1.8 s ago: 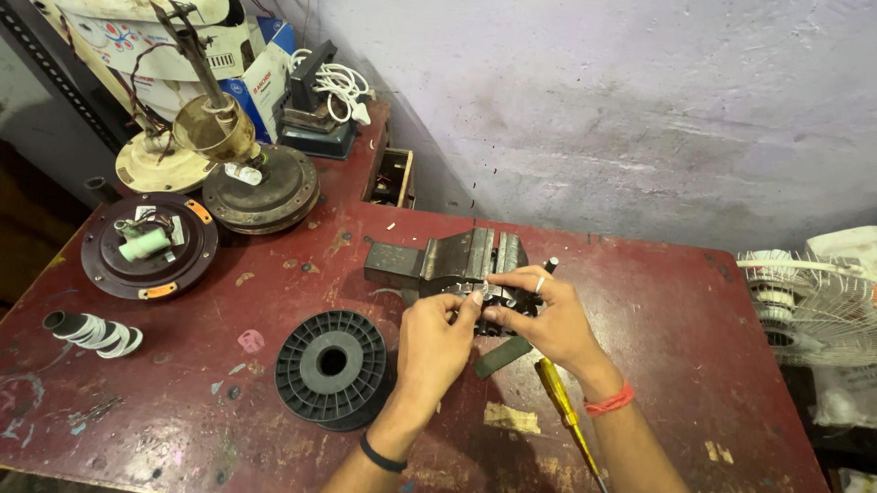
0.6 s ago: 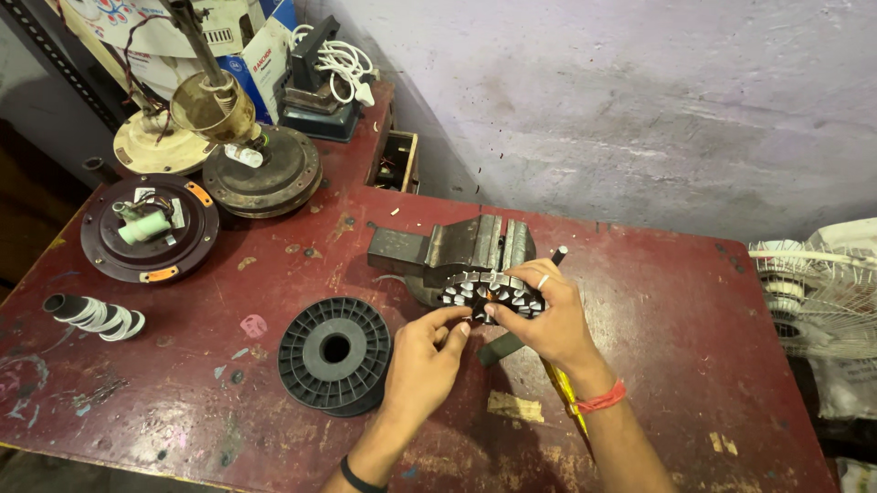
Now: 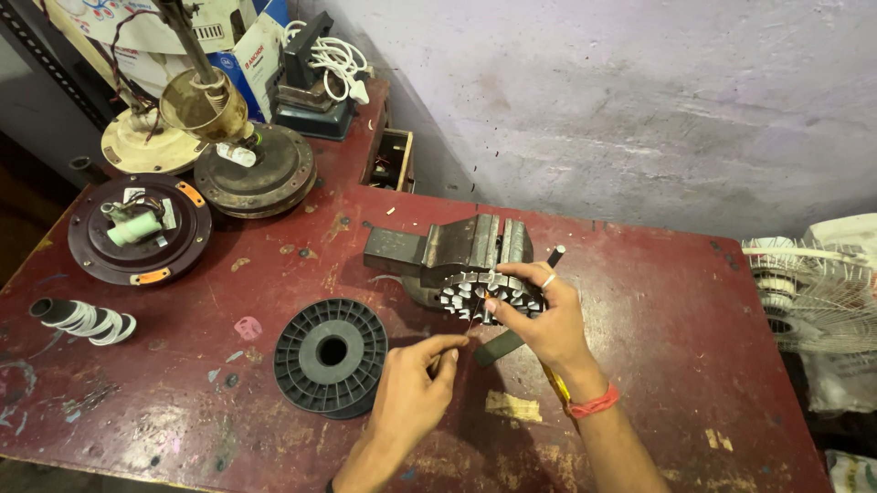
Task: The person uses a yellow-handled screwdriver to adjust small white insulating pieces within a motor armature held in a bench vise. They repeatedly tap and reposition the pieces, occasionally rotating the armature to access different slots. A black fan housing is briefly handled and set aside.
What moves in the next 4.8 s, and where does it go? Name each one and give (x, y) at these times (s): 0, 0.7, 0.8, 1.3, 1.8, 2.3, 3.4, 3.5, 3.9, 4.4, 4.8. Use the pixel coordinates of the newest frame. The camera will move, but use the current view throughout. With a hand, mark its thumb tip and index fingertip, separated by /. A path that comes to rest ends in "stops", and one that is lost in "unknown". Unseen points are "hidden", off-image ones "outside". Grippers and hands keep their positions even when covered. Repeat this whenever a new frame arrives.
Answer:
black spool of copper wire: (332, 357) (332, 357) (332, 357) (335, 358) (277, 338) (301, 357) (241, 342) (251, 341) stops
left hand: (451, 352)/(461, 339) outside/(461, 489) outside (356, 415)/(358, 341) (222, 323)/(231, 304) (239, 351)/(240, 305) (302, 353)/(239, 288) (319, 361)/(259, 296) (477, 311)/(456, 301) (499, 334)/(492, 330) (493, 409)/(507, 405)
right hand: (489, 307)/(500, 274) (513, 406)/(504, 377) (491, 442)/(474, 417) (488, 453)/(492, 438) outside/(519, 482) (455, 450)/(477, 354) (489, 481)/(499, 483) (487, 480)/(495, 481) (482, 413)/(479, 394) (498, 407)/(480, 383) (502, 324)/(498, 299)

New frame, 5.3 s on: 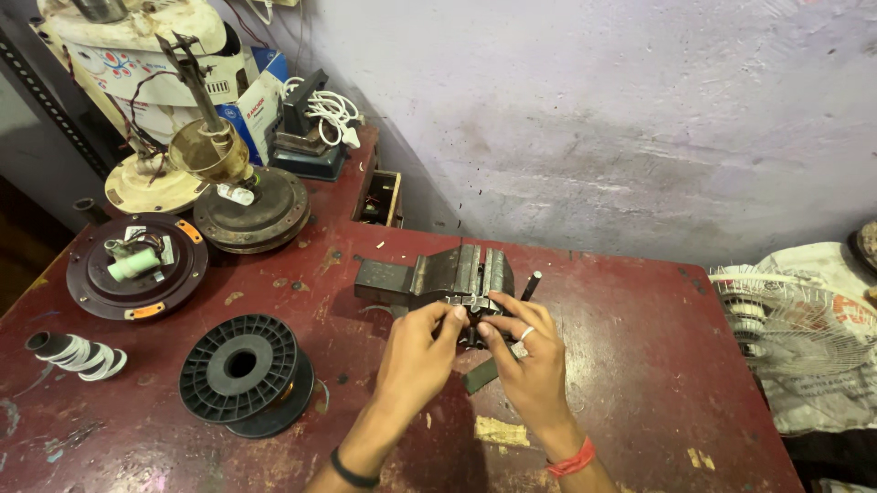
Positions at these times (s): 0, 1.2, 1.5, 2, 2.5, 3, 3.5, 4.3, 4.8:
left hand: (461, 308)/(461, 322) (466, 320)/(463, 327) (466, 347)/(464, 354) (467, 331)/(463, 363) (466, 351)/(449, 378) (451, 415)/(418, 444) outside (460, 408)/(470, 405) (471, 353)/(475, 372)
right hand: (483, 331)/(485, 319) (477, 331)/(476, 303) (475, 338)/(476, 306) (472, 329)/(479, 301) (476, 333)/(483, 305) (486, 331)/(496, 295) (475, 345)/(463, 343) (501, 413)/(499, 382) (485, 342)/(487, 327)

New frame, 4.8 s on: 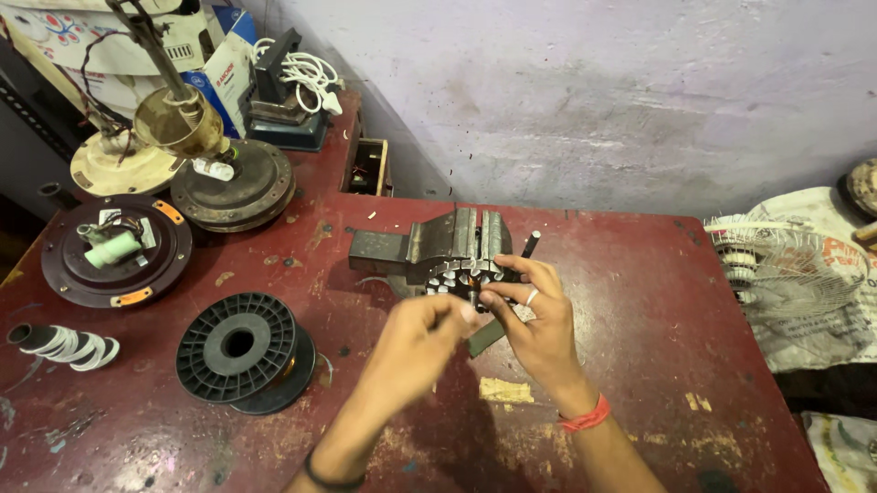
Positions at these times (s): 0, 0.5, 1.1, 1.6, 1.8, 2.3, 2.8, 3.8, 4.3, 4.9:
left hand: (470, 311)/(475, 330) (459, 266)/(467, 295) (458, 299)/(465, 322) (455, 335)/(464, 327) (456, 313)/(465, 314) (470, 283)/(472, 303) (473, 291)/(474, 305) (445, 350)/(467, 340) (450, 346)/(446, 323) (455, 301)/(462, 310)
right hand: (484, 299)/(486, 284) (480, 281)/(487, 253) (474, 299)/(472, 269) (480, 290)/(478, 270) (481, 285)/(475, 268) (495, 263)/(476, 266) (486, 255)/(478, 268) (478, 290)/(481, 269) (475, 286)/(479, 261) (477, 296)/(495, 260)

